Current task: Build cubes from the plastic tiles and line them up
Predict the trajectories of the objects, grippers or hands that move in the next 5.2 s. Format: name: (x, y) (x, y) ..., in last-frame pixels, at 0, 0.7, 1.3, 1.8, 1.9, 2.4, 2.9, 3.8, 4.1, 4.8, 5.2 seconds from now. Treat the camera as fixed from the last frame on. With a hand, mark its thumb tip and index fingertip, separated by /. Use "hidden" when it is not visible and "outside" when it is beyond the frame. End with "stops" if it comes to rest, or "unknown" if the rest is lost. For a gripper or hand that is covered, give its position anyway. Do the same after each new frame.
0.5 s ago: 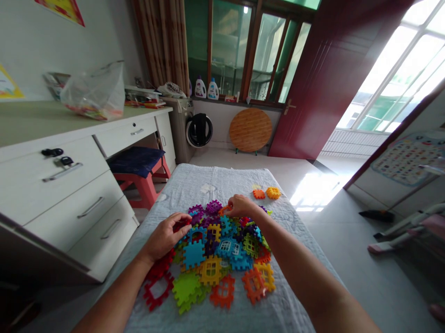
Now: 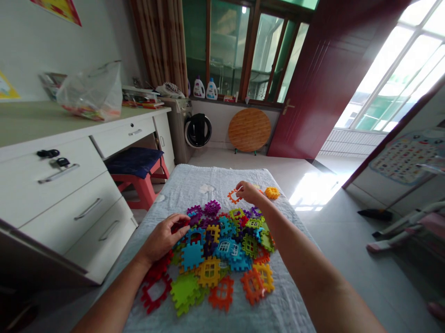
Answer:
orange frame tile: (234, 196) (249, 191) (256, 192) (256, 193) (256, 192) (257, 193) (257, 193) (257, 193) (257, 193) (257, 193) hidden
orange frame tile: (276, 237) (276, 237) (276, 237) (276, 237) (276, 237) (276, 237) (276, 234) (245, 199) (245, 202) (259, 188) (257, 192)
right hand: (238, 195)/(236, 190) (250, 199)/(246, 189) (261, 199)/(253, 191) (259, 200)/(252, 187) (260, 200)/(253, 191) (260, 198)/(252, 189) (277, 245)/(271, 225) (246, 205)/(243, 192) (247, 205)/(243, 196) (264, 194)/(256, 186) (261, 198)/(254, 189)

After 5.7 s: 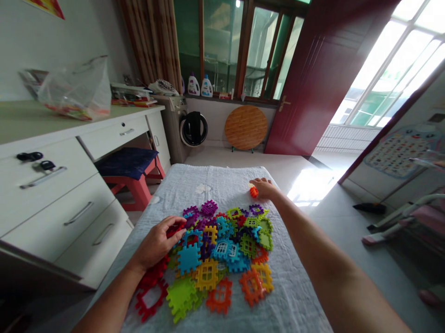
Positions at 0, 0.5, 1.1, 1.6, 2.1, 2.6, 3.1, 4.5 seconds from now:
green window tile: hidden hidden hidden hidden (250, 222) (253, 222) (255, 212) (259, 222)
right hand: (258, 198)/(249, 185) (229, 233)/(224, 219) (252, 243)/(243, 231) (251, 219)/(250, 224) (260, 215)/(254, 211) (250, 230)/(248, 216) (255, 218)/(256, 208) (256, 234)/(255, 213)

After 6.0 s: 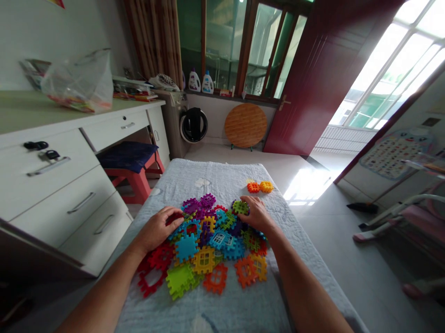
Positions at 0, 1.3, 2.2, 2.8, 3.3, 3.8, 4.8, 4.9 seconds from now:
green window tile: (241, 207) (239, 186) stops
right hand: (240, 215)/(240, 199) (240, 192)/(238, 177) (242, 194)/(237, 187) (246, 182)/(242, 174) (242, 193)/(238, 184) (263, 207)/(255, 197) (260, 205)/(257, 200) (263, 204)/(261, 201)

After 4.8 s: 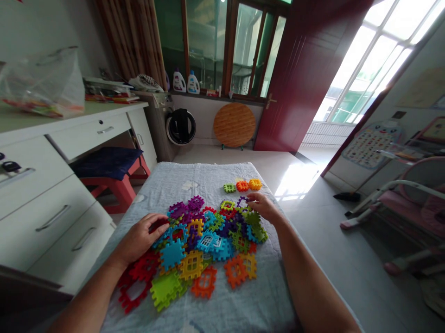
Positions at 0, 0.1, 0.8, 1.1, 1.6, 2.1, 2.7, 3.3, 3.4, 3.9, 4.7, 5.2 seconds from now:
green window tile: (259, 235) (259, 235) (259, 235) (259, 235) (261, 235) (259, 216) (251, 218) (257, 205) stops
solid green tile: (253, 218) (253, 218) (256, 206) (255, 208) (253, 207) hidden hidden hidden hidden hidden hidden hidden
right hand: (248, 203)/(246, 199) (251, 202)/(250, 199) (258, 205)/(259, 204) (258, 211)/(258, 207) (256, 229)/(258, 221) (255, 212)/(254, 210) (249, 224)/(253, 217) (254, 204)/(260, 203) (252, 206)/(259, 205) (253, 209)/(259, 206) (258, 213)/(260, 201) (257, 210)/(258, 201)

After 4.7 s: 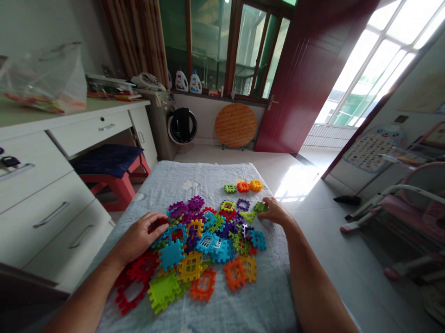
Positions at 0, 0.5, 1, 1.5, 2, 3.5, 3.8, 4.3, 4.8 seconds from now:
green window tile: (260, 207) (259, 205) (253, 195) (229, 185) stops
right hand: (259, 214)/(260, 203) (258, 211)/(259, 202) (251, 203)/(252, 193) (233, 192)/(228, 183) (232, 195)/(225, 181) (236, 211)/(232, 205) (233, 215)/(230, 211) (231, 217)/(233, 212) (225, 221)/(223, 214)

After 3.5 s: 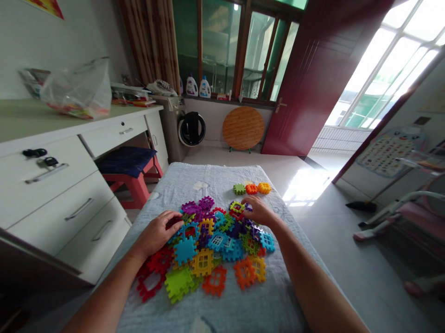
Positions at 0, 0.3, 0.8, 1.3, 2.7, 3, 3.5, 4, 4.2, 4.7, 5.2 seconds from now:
green window tile: hidden hidden hidden hidden (186, 219) (189, 221) (198, 221) (230, 201) (233, 211) (235, 212) (244, 185)
lime green frame tile: (237, 207) (238, 208) (237, 210) (234, 215) (232, 219) (232, 218) hidden hidden hidden hidden hidden
blue arch tile: (191, 231) (191, 231) (191, 231) (191, 231) (198, 231) (202, 227) (199, 228) (196, 228) stops
left hand: (184, 222)/(183, 218) (183, 221)/(182, 217) (183, 222)/(183, 218) (184, 222)/(183, 217) (190, 225)/(185, 216) (191, 230)/(191, 212) (200, 229)/(198, 210) (194, 220)/(195, 217) (195, 222)/(196, 217) (186, 216)/(187, 213) (183, 217)/(183, 215)
right hand: (244, 213)/(240, 206) (242, 216)/(239, 213) (240, 218)/(242, 213) (235, 221)/(233, 214) (239, 226)/(235, 224) (236, 223)/(232, 221) (206, 226)/(206, 205) (233, 203)/(230, 194) (235, 214)/(233, 207) (240, 222)/(231, 210) (246, 191)/(241, 181)

